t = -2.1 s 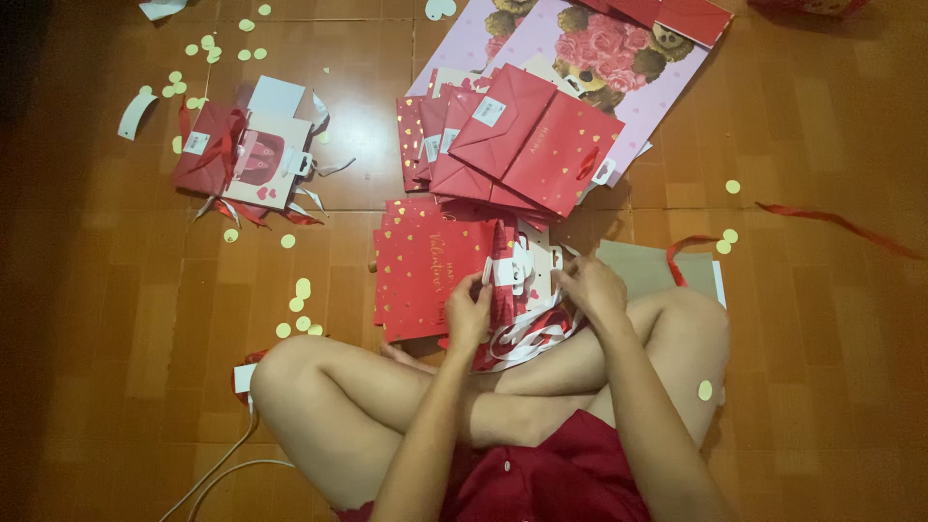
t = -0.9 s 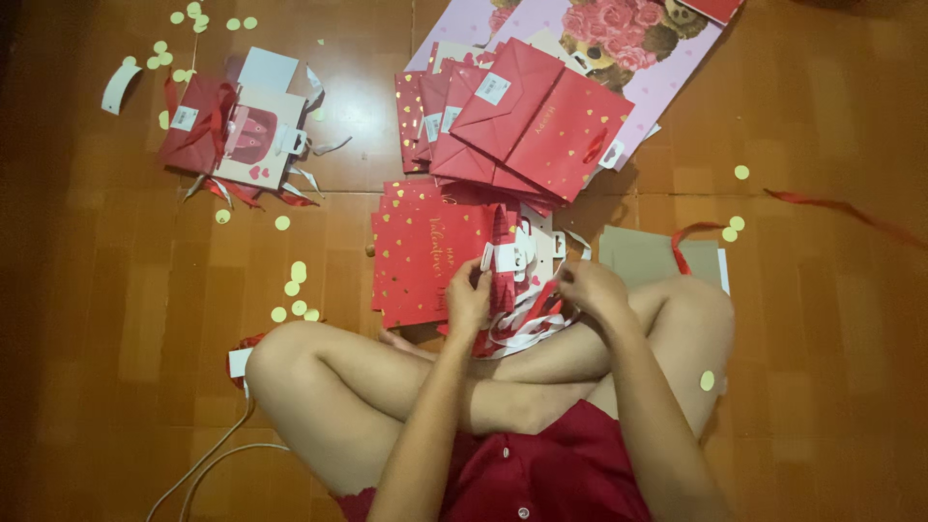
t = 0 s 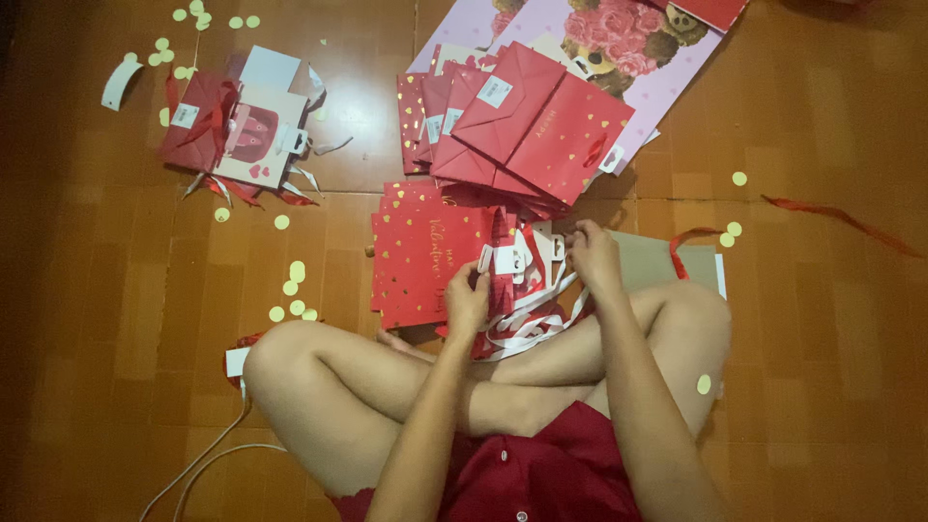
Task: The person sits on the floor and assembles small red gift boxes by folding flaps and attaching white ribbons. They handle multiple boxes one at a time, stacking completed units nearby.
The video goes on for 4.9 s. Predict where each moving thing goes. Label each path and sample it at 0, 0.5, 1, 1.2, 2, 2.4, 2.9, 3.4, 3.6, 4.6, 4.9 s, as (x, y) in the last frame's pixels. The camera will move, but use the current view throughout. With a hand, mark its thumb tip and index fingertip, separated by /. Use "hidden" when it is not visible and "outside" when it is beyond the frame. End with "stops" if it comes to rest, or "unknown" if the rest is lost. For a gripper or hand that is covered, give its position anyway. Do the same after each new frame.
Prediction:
red ribbon handle: hidden hidden (550, 243) (563, 247) (497, 261) (495, 268) (521, 287) hidden hidden (528, 242) (528, 243)
red and white gift tag: hidden hidden hidden hidden hidden hidden (502, 296) (497, 274) (482, 271) (489, 283) (499, 288)
left hand: (485, 273)/(483, 262) (485, 273)/(482, 262) (546, 309)/(545, 297) (540, 310)/(538, 295) (494, 271)/(490, 262) (493, 280)/(491, 269) (515, 300)/(518, 295) (492, 276)/(483, 263) (487, 278)/(481, 256) (499, 282)/(504, 276) (502, 281)/(509, 275)
right hand: (575, 230)/(573, 223) (553, 228)/(563, 219) (584, 210)/(566, 211) (582, 221)/(565, 226) (524, 260)/(518, 252) (514, 277)/(510, 264) (534, 246)/(522, 244) (719, 190)/(722, 153) (555, 241)/(546, 212) (515, 283)/(505, 270) (512, 277)/(509, 269)

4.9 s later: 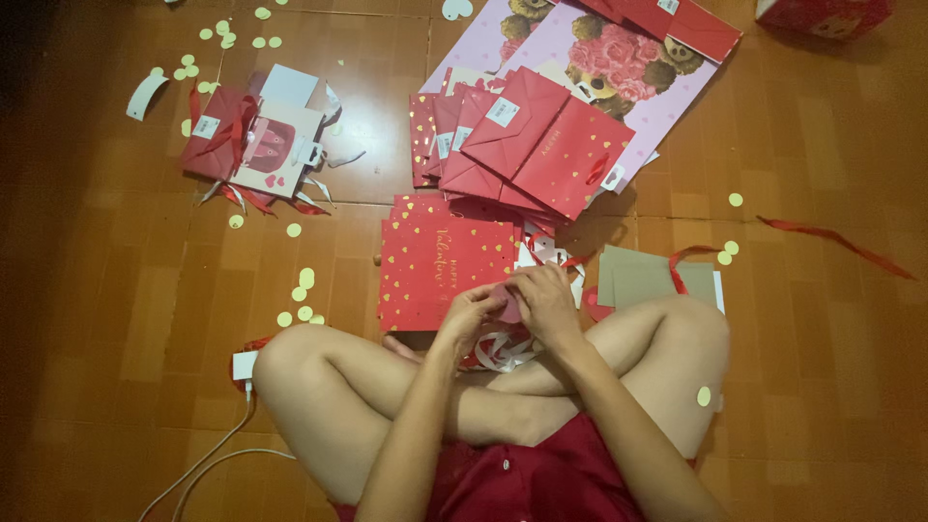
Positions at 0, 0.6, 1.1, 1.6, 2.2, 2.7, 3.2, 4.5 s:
red ribbon handle: (531, 258) (530, 260) (529, 266) (529, 297) (493, 271) (491, 275) (533, 268) (513, 290)
red and white gift tag: (502, 302) (505, 300) (507, 306) (490, 289) (508, 309) (513, 320) hidden (482, 263)
left hand: (504, 295)/(512, 289) (495, 285)/(501, 281) (502, 292)/(505, 289) (484, 275)/(492, 271) (501, 292)/(501, 277) (513, 304)/(508, 295) (519, 318)/(522, 316) (496, 279)/(508, 287)
right hand: (515, 290)/(512, 282) (521, 293)/(515, 278) (516, 294)/(511, 290) (578, 325)/(588, 324) (524, 287)/(517, 280) (516, 289)/(518, 285) (574, 245)/(562, 249) (520, 283)/(513, 276)

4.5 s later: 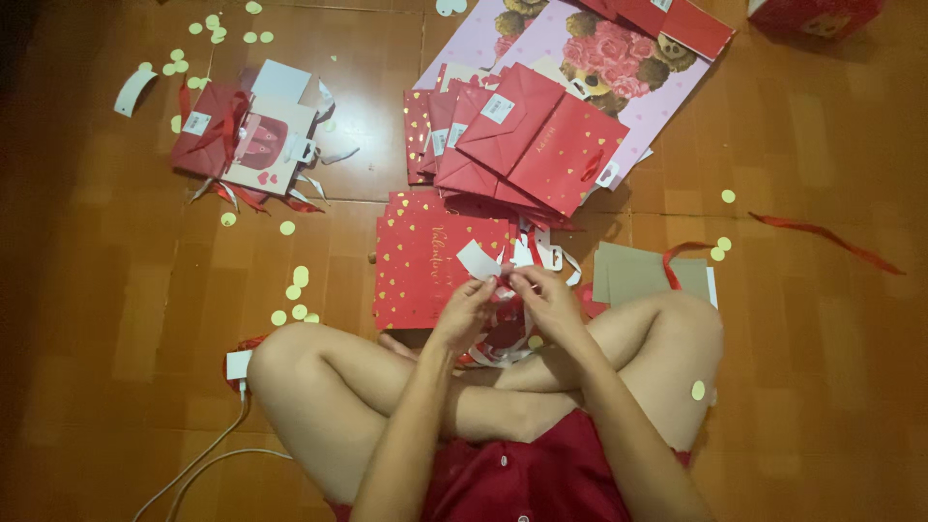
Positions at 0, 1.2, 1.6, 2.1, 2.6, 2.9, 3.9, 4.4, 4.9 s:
red ribbon handle: (508, 287) (504, 298) (529, 255) (523, 258) (494, 262) (488, 258) (488, 265) (478, 261) (480, 263)
red and white gift tag: (477, 260) (453, 228) (492, 216) stops
left hand: (491, 276)/(503, 283) (473, 225)/(487, 220) (534, 342)/(524, 309) (503, 296)/(494, 277) (498, 280)/(498, 277) (491, 277)/(485, 282) (494, 291)/(481, 289) stops
right hand: (515, 280)/(508, 273) (525, 346)/(524, 353) (533, 268)/(529, 279) (514, 285)/(523, 287) (517, 287)/(520, 283) (511, 296)/(514, 295) (511, 293)/(502, 294) (505, 294)/(503, 286) (491, 295)/(488, 296)

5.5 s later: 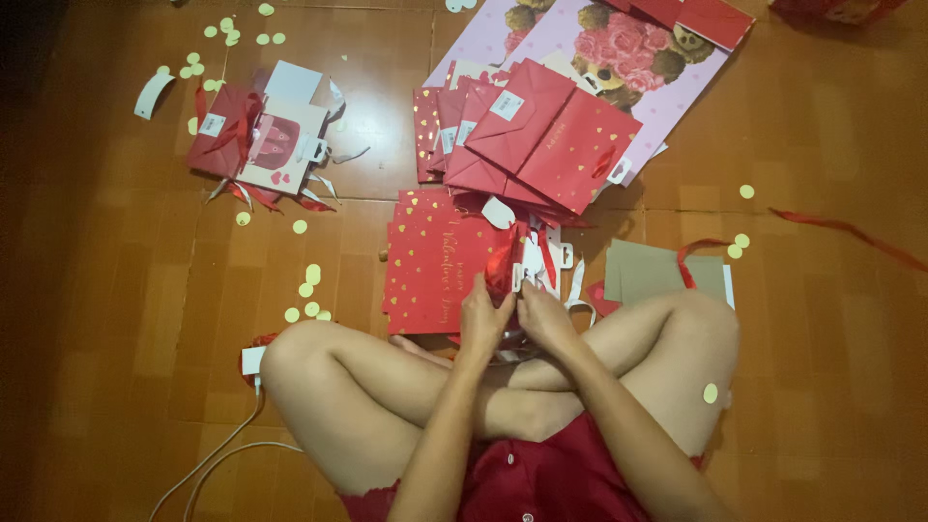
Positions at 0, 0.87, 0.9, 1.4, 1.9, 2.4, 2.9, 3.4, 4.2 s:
red and white gift tag: (497, 213) (487, 251) (490, 251) hidden hidden hidden (502, 308) (504, 320) (504, 329)
left hand: (511, 292)/(485, 268) (480, 284)/(466, 254) (480, 285)/(468, 250) (496, 278)/(500, 268) (511, 310)/(510, 302) (503, 277)/(497, 276) (488, 269)/(495, 278) (485, 264)/(483, 260) (486, 226)/(478, 216)
right hand: (519, 296)/(523, 292) (521, 269)/(521, 250) (520, 269)/(520, 249) (514, 259)/(502, 258) (522, 253)/(508, 250) (523, 259)/(512, 249) (512, 285)/(504, 280) (511, 291)/(506, 292) (503, 298)/(498, 306)

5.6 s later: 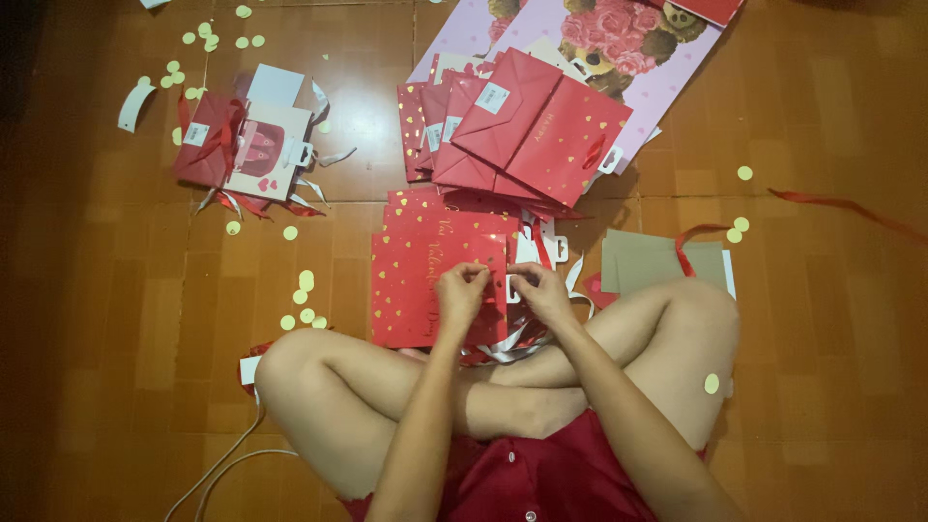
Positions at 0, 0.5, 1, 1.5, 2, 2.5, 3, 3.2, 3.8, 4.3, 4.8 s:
red Valentine's gift bag with gold hearts: (438, 290) (439, 282) (445, 279) (444, 279) (444, 271) (447, 250) (446, 276) (460, 275) (461, 245) stops
red ribbon handle: (541, 245) (541, 245) (531, 261) (533, 255) hidden hidden hidden hidden hidden (538, 246) (531, 259)
left hand: (486, 270)/(485, 267) (496, 281)/(491, 280) (476, 250)/(485, 264) (515, 295)/(493, 257) (493, 285)/(492, 260) (476, 276)/(473, 248) (512, 302)/(513, 287) (481, 300)/(486, 280) (493, 282)/(498, 254) (510, 309)/(502, 268) (512, 288)/(505, 273)
right hand: (511, 278)/(506, 270) (505, 284)/(501, 271) (544, 251)/(541, 249) (569, 239)/(555, 240) (515, 289)/(503, 287) (554, 267)/(550, 244) (515, 279)/(517, 247) (525, 272)/(519, 249) (522, 304)/(503, 298) (540, 261)/(534, 244) (545, 260)/(535, 250)

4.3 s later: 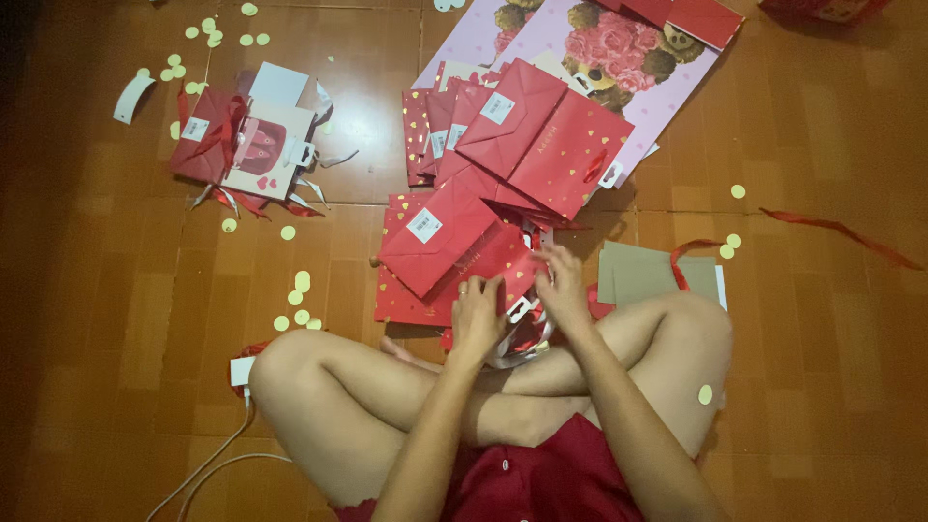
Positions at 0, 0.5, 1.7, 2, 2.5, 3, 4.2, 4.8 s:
red Valentine's gift bag with gold hearts: (457, 255) (459, 253) (460, 255) (461, 256) (455, 257) (456, 260) (466, 273) (459, 274)
red ribbon handle: (535, 255) (528, 268) (529, 290) (592, 288) (533, 276) (523, 274) (491, 275) (503, 281)
left hand: (504, 317)/(497, 276) (507, 296)/(500, 281) (522, 295)/(524, 295) (511, 322)/(507, 291) (494, 295)/(489, 292) (494, 295)/(492, 290) (442, 250)/(446, 251) (496, 251)/(495, 250)
right hand: (536, 270)/(530, 253) (540, 269)/(531, 259) (542, 273)/(534, 272) (640, 241)/(625, 236) (538, 280)/(531, 282) (512, 303)/(515, 300) (521, 290)/(544, 254) (512, 299)/(542, 247)

